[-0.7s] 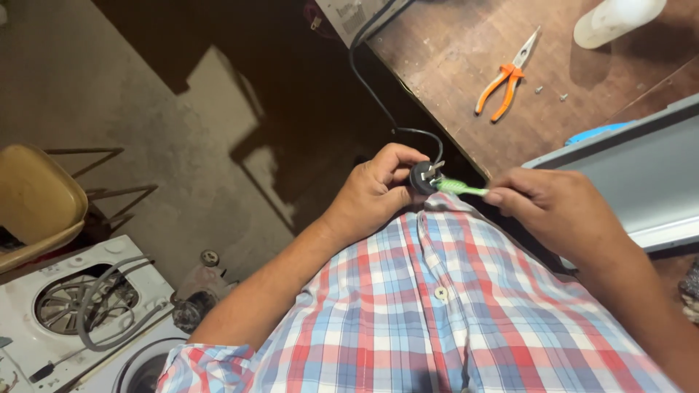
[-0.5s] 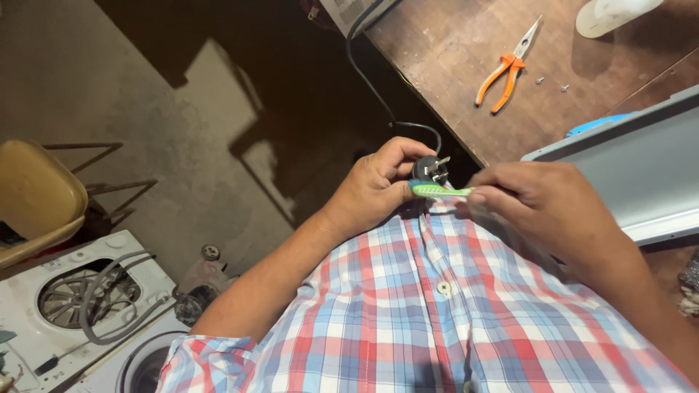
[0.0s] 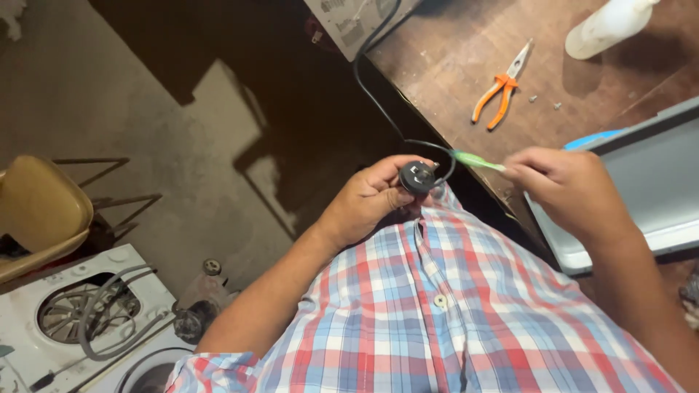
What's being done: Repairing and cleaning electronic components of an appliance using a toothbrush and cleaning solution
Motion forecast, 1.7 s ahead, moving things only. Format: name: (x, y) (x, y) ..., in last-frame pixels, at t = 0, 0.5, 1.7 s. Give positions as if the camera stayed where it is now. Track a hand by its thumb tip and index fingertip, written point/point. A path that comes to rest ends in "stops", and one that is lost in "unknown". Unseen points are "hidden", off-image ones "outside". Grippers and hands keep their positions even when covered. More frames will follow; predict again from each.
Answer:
black power plug with cord: (417, 178) (413, 172) outside
green toothbrush: (494, 166) (454, 177) (656, 35)
left hand: (414, 189)/(430, 164) (404, 174)/(420, 174) (491, 35)/outside
right hand: (507, 176)/(503, 183) (467, 182)/(467, 187) (600, 91)/(611, 68)

